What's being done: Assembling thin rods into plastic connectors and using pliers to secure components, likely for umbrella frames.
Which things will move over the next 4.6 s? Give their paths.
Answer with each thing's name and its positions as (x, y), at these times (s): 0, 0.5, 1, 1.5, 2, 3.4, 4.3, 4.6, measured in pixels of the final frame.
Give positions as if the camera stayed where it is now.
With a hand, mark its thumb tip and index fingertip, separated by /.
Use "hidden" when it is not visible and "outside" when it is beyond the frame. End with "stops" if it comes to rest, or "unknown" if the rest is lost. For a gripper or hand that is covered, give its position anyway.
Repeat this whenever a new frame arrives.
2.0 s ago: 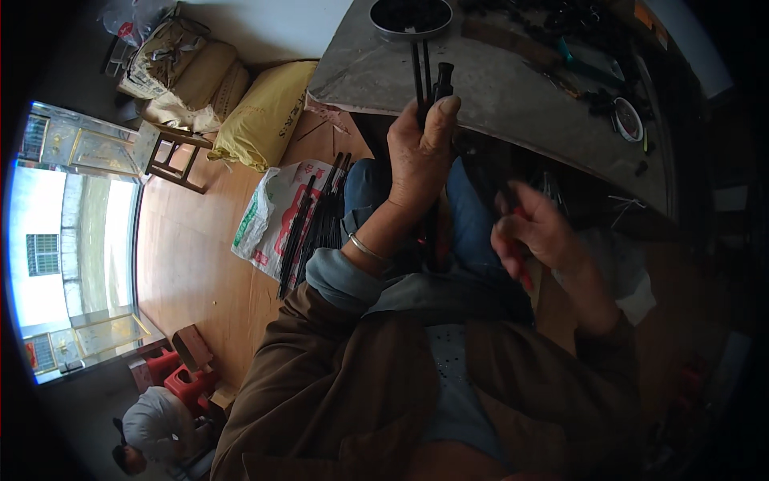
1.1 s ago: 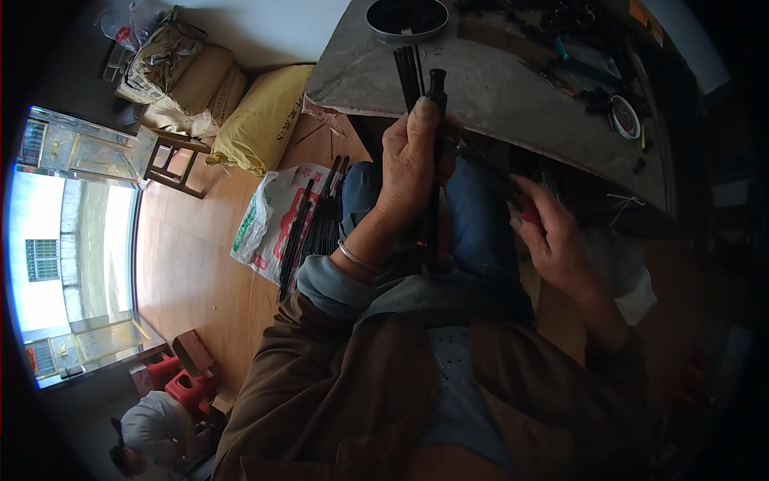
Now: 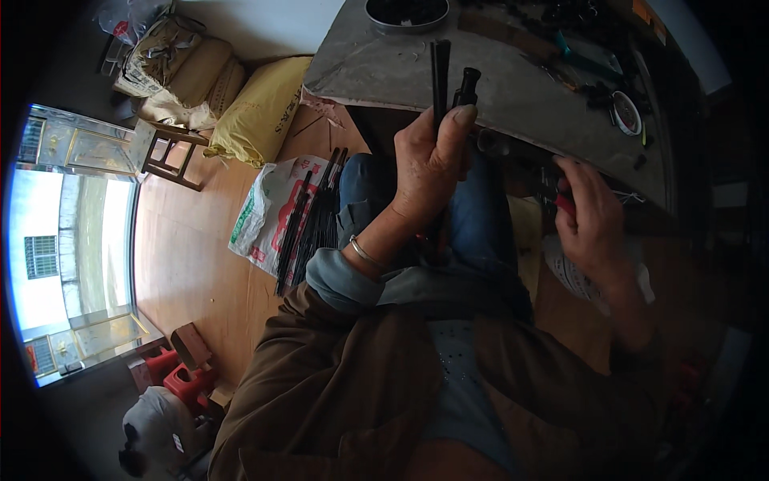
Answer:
black umbrella rib and shaft assembly: (449, 144) (447, 142) (450, 142) (451, 142) (451, 137) (432, 140) (457, 129) (453, 138)
red-handled pincer pliers: (547, 189) (519, 188) (522, 206) (528, 197) (536, 190) (572, 146) (615, 97) (612, 96)
left hand: (466, 106)/(471, 131) (440, 97)/(466, 124) (451, 100)/(472, 130) (448, 99)/(473, 135) (442, 96)/(470, 126) (421, 83)/(456, 113) (443, 79)/(472, 117) (439, 84)/(470, 121)
right hand: (564, 207)/(558, 158) (531, 211)/(534, 168) (539, 227)/(531, 223) (541, 217)/(531, 209) (528, 216)/(523, 188) (577, 154)/(582, 141) (619, 107)/(624, 108) (616, 103)/(622, 102)

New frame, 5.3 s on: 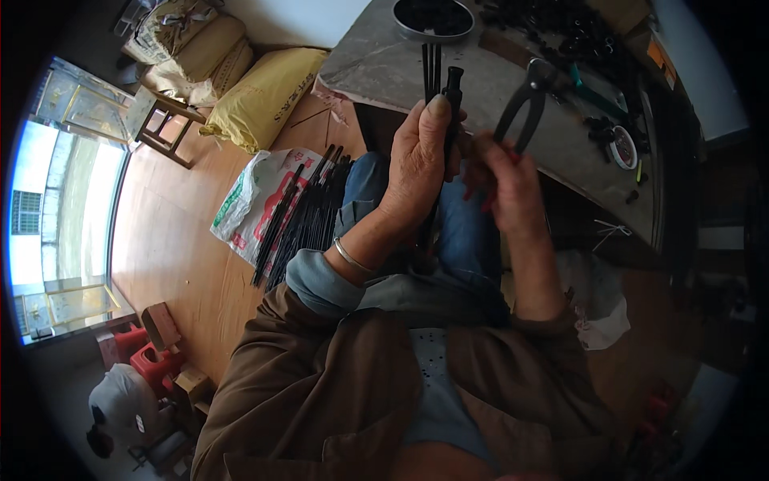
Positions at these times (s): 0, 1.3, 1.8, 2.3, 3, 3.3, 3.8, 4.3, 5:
black umbrella rib and shaft assembly: (446, 150) (440, 142) (442, 143) (431, 139) (459, 143) (459, 146) (462, 148) (459, 144) (467, 143)
red-handled pincer pliers: (512, 135) (494, 129) (494, 131) (503, 185) (512, 226) (510, 233) (519, 227) (526, 211) (520, 209)
left hand: (435, 100)/(463, 123) (430, 101)/(463, 124) (436, 104)/(462, 127) (417, 91)/(453, 132) (449, 96)/(479, 144) (451, 95)/(484, 150) (456, 99)/(483, 145) (453, 92)/(481, 139) (465, 96)/(488, 136)
right hand: (490, 134)/(473, 142) (471, 129)/(452, 130) (465, 129)/(454, 134) (497, 199)/(488, 191) (513, 227)/(486, 225) (512, 233)/(482, 232) (501, 232)/(495, 238) (517, 221)/(506, 216) (504, 225)/(499, 212)

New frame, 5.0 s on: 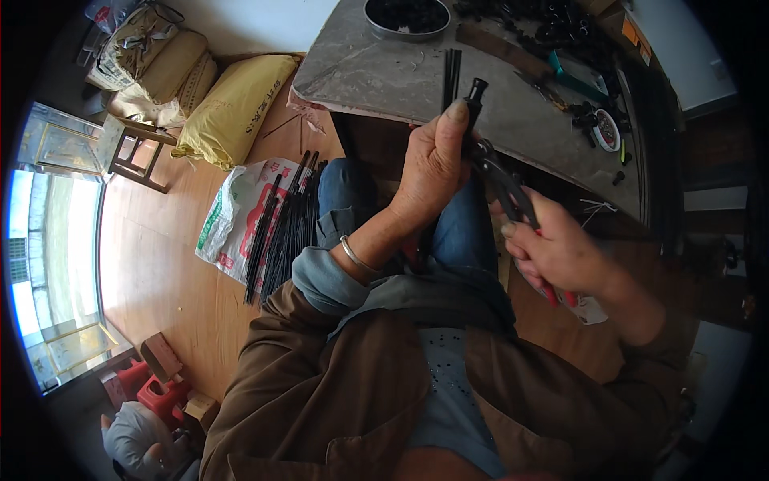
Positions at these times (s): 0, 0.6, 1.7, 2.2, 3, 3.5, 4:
black umbrella rib and shaft assembly: (460, 150) (415, 130) (460, 190) (446, 201) (456, 201) (456, 178) (457, 182)
red-handled pincer pliers: (520, 214) (524, 104) stops
left hand: (456, 102)/(479, 140) (415, 61)/(434, 83) (486, 172)/(485, 150) (454, 150)/(448, 147) (485, 140)/(477, 163) (406, 24)/(406, 15) (406, 17)/(402, 11)
right hand: (504, 230)/(496, 215) (504, 113)/(524, 96) (429, 183)/(432, 173) (446, 165)/(447, 161) (448, 179)/(449, 175) (447, 173)/(450, 166) (451, 169)/(454, 163)

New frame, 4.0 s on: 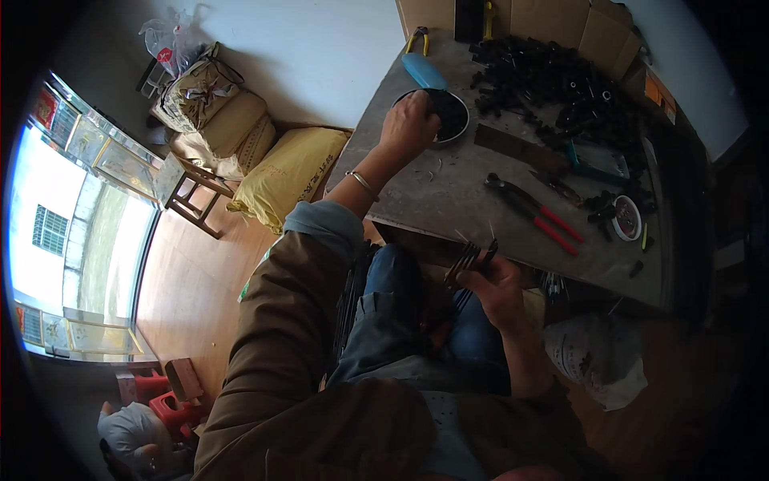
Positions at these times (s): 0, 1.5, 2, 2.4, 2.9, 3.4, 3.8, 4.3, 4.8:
black umbrella rib and shaft assembly: (464, 286) (429, 291) (434, 287) (439, 286) (439, 296) (441, 313) (434, 351) (439, 306) (411, 287)
black plastic cap connector: hidden (431, 227) (448, 224) (437, 226) (441, 237) (446, 274) (437, 350) (458, 245) (417, 238)
left hand: (432, 116)/(428, 110) (416, 214)/(437, 217) (431, 225)/(447, 218) (432, 237)/(440, 213) (437, 249)/(445, 224) (436, 288)/(451, 258) (419, 360)/(454, 336) (446, 257)/(442, 236) (430, 248)/(422, 231)
right hand: (459, 274)/(463, 268) (431, 266)/(429, 259) (434, 256)/(435, 251) (448, 251)/(440, 255) (448, 256)/(444, 260) (442, 284)/(452, 285) (433, 334)/(428, 312) (444, 272)/(447, 271) (432, 275)/(442, 274)

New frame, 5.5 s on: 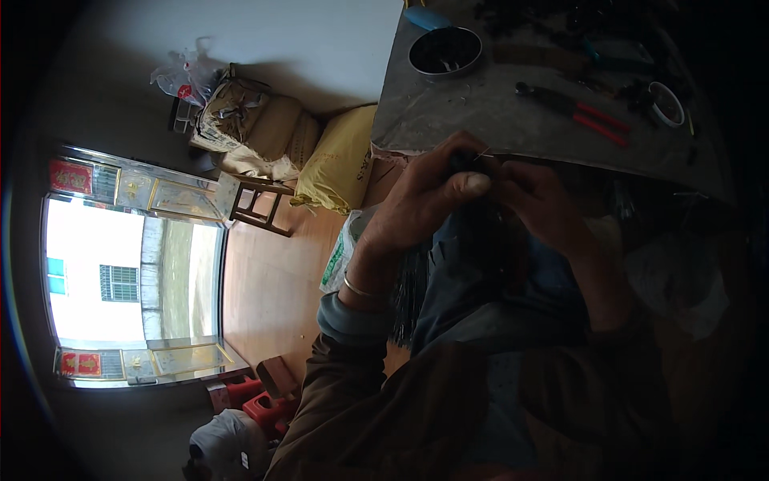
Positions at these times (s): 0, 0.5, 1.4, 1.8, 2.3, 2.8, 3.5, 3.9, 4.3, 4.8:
black umbrella rib and shaft assembly: (469, 204) (433, 194) (450, 213) (453, 210) (465, 212) (462, 208) (461, 207) (442, 222) (455, 226) (469, 220)
red-handled pincer pliers: (574, 111) (574, 111) (574, 111) (571, 109) (544, 168) (530, 231) (548, 217) (524, 235) (530, 240) (535, 241)
black plastic cap connector: (464, 160) (414, 143) (437, 186) (447, 181) (461, 175) hidden hidden hidden hidden hidden
left hand: (486, 181)/(492, 170) (417, 143)/(445, 168) (397, 165)/(456, 188) (409, 152)/(475, 164) (416, 144)/(480, 162) (431, 149)/(482, 174) (421, 161)/(474, 179) (411, 167)/(460, 183) (423, 165)/(478, 188) (439, 154)/(491, 187)
right hand: (491, 186)/(496, 200) (483, 174)/(487, 164) (463, 163)/(464, 168) (576, 116)/(586, 112) (552, 173)/(559, 148) (539, 248)/(542, 229) (563, 246)/(547, 217) (543, 267)/(540, 249) (556, 259)/(554, 271) (537, 251)/(530, 258)

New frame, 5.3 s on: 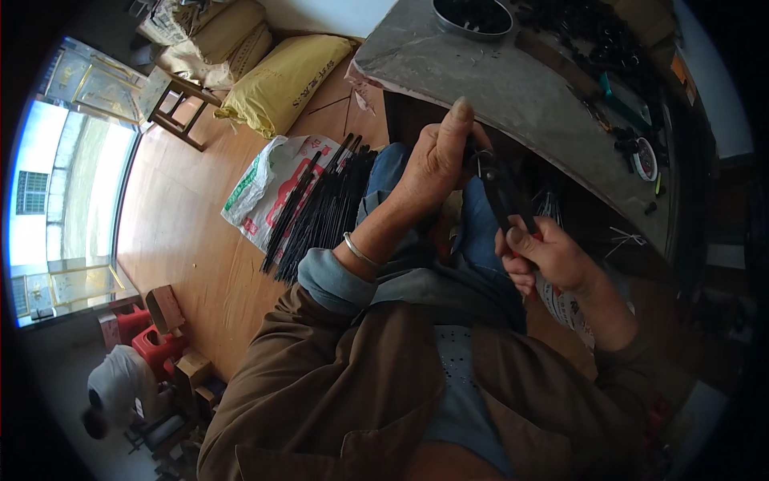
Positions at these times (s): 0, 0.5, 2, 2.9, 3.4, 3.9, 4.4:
black umbrella rib and shaft assembly: (454, 174) (439, 158) (456, 171) (423, 167) (423, 173) (435, 178) (436, 181)
red-handled pincer pliers: (513, 219) (574, 170) (652, 129) (467, 114) (451, 122) (474, 118) (478, 121)
black plastic cap connector: hidden (436, 138) (459, 148) (421, 135) (420, 135) hidden hidden
left hand: (459, 97)/(485, 160) (421, 94)/(464, 148) (437, 112)/(482, 148) (400, 124)/(430, 119) (402, 124)/(437, 118) (422, 136)/(446, 115) (418, 134)/(446, 115)
right hand: (508, 232)/(505, 254) (578, 172)/(581, 164) (635, 117)/(632, 120) (455, 101)/(448, 116) (438, 113)/(430, 133) (450, 107)/(444, 128) (454, 106)/(448, 116)

